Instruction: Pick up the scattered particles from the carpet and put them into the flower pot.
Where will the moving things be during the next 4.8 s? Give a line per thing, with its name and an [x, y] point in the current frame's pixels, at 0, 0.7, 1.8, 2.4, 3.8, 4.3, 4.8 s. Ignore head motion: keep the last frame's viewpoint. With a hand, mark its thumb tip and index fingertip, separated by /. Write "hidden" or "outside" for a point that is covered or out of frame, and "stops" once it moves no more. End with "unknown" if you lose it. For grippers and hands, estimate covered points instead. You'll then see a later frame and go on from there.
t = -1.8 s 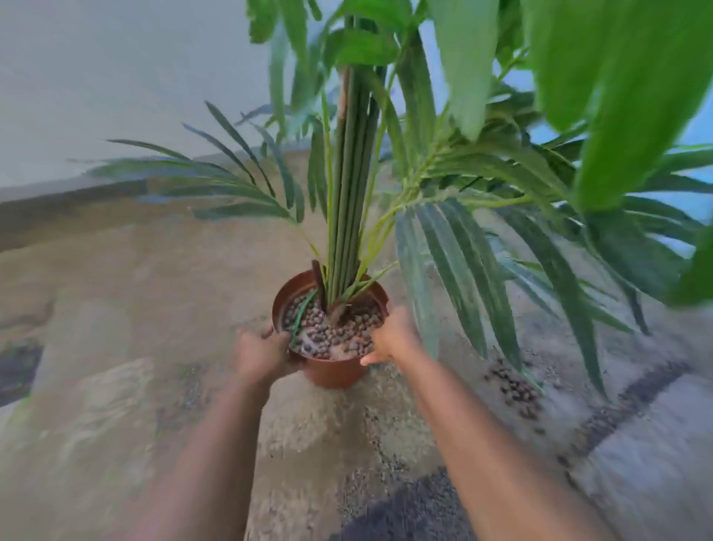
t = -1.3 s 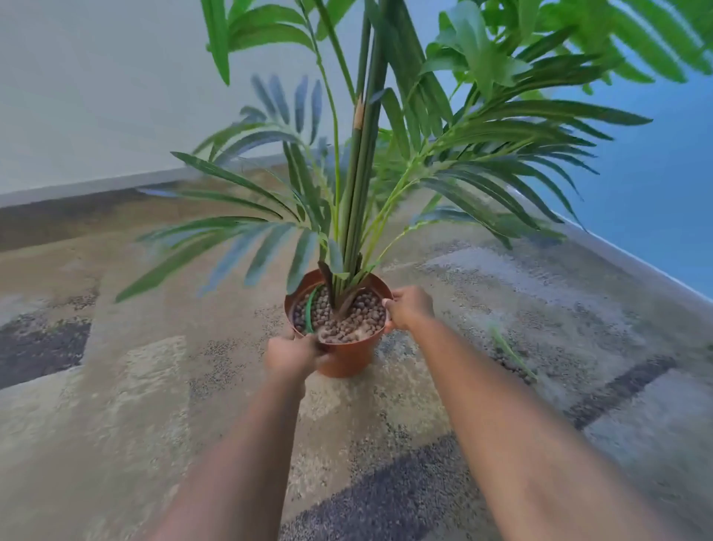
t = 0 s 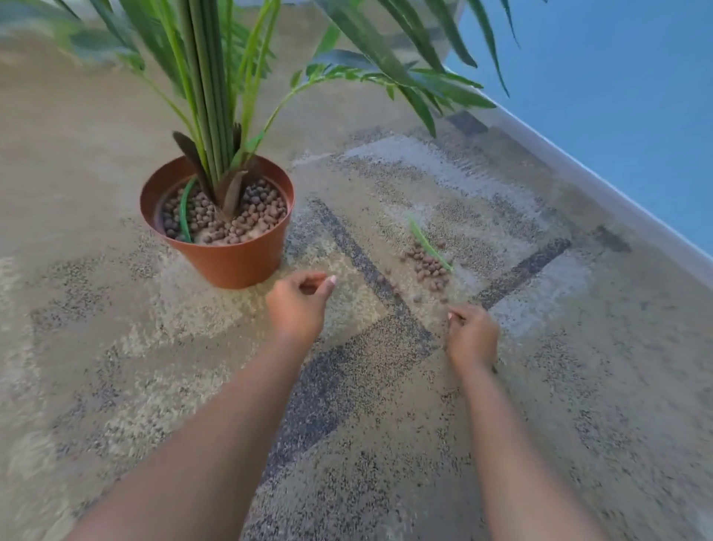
loose narrow green leaf: [429, 245] [429, 245] [429, 245] [429, 245] [428, 240] [234, 194] [221, 213]
left hand: [336, 281]/[331, 278] [383, 291]/[384, 268] [334, 258]/[331, 248] [209, 182]/[204, 190] [407, 295]/[392, 277] unknown
right hand: [452, 314]/[450, 305] [420, 302]/[412, 293] [402, 293]/[392, 291] [260, 191]/[255, 183] [451, 269]/[452, 260] [295, 215]/[284, 204] [441, 254]/[439, 248]

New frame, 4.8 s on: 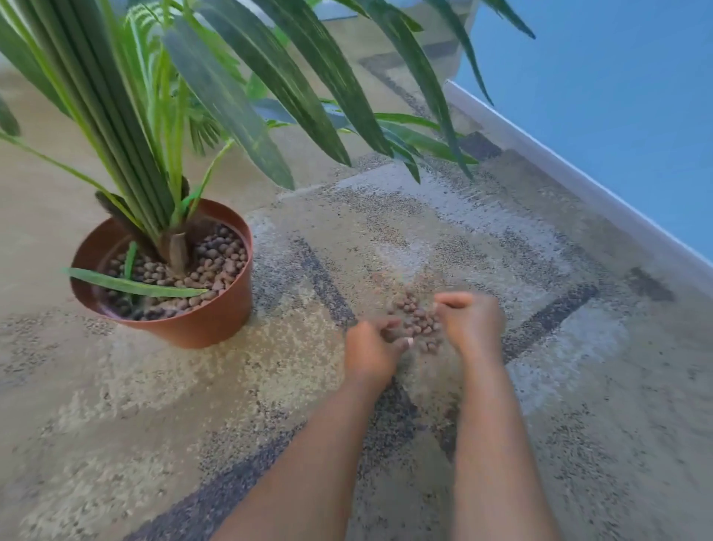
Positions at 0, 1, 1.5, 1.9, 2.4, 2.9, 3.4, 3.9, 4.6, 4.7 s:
handful of brown clay pebbles: hidden hidden [330, 318] [344, 325] [363, 334] [339, 311] [120, 257] hidden hidden hidden
handful of brown clay pebbles: hidden hidden hidden [423, 310] [375, 297] [308, 278] [225, 254] hidden hidden hidden
left hand: [412, 343]/[401, 322] [359, 314]/[358, 302] [341, 319]/[340, 300] [350, 333]/[347, 318] [365, 323]/[374, 323] [339, 305]/[353, 300] [104, 257]/[124, 249] [119, 253]/[122, 245] [372, 318]/[365, 300] [378, 328]/[370, 297]
right hand: [431, 313]/[430, 305] [413, 335]/[407, 334] [442, 319]/[443, 303] [415, 319]/[421, 316] [393, 314]/[393, 308] [356, 295]/[355, 290] [213, 247]/[208, 247] [218, 237]/[216, 232] [394, 307]/[405, 285] [388, 309]/[396, 289]

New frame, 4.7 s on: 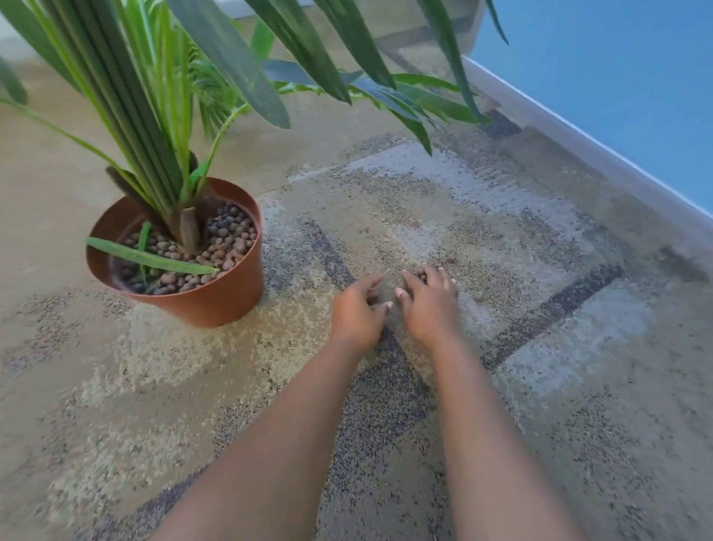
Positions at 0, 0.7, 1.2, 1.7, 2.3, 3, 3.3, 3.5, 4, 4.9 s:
left hand: [389, 308]/[381, 278] [382, 308]/[382, 296] [356, 297]/[369, 294] [229, 198]/[238, 192] [153, 200]/[171, 205] [402, 316]/[395, 293] [404, 318]/[397, 295] [401, 318]/[403, 295] [397, 320]/[416, 264] [404, 312]/[405, 303]
right hand: [400, 290]/[407, 270] [416, 299]/[415, 288] [374, 302]/[355, 288] [307, 208]/[303, 194] [339, 228]/[328, 212] [452, 276]/[451, 245] [481, 287]/[476, 278] [481, 301]/[473, 292] [456, 288]/[451, 288] [442, 332]/[449, 330]

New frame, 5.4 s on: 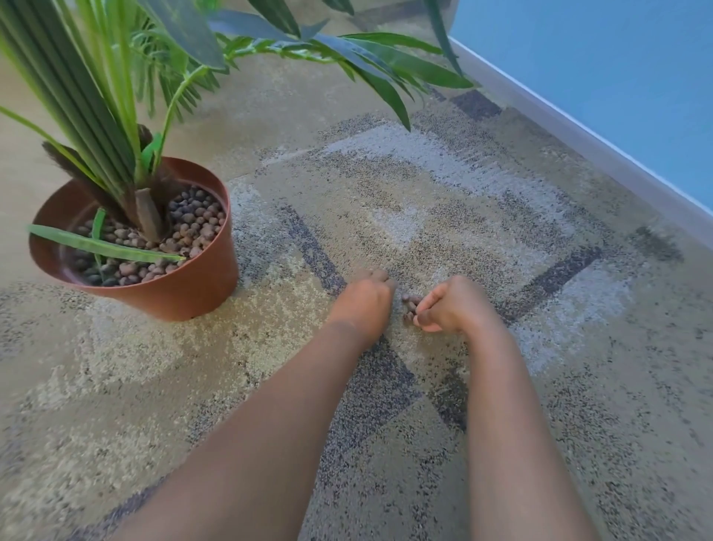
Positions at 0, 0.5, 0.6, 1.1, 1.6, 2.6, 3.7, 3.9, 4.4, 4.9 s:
small bunch of brown clay pebbles: [410, 307] [410, 307] [410, 307] [410, 307] [410, 307] [395, 298] hidden hidden hidden hidden
left hand: [376, 302]/[390, 290] [334, 210]/[336, 212] [260, 181]/[262, 180] [114, 245]/[117, 238] [307, 212]/[305, 199] [384, 311]/[390, 291] [325, 340]/[327, 329] [321, 345]/[319, 331] [133, 263]/[113, 243] [80, 254]/[69, 237]
right hand: [420, 323]/[419, 318] [353, 218]/[352, 207] [297, 187]/[293, 175] [183, 231]/[167, 217] [389, 252]/[385, 244] [390, 302]/[386, 302] [381, 303]/[385, 300] [389, 305]/[399, 302] [248, 208]/[254, 198] [207, 225]/[189, 204]

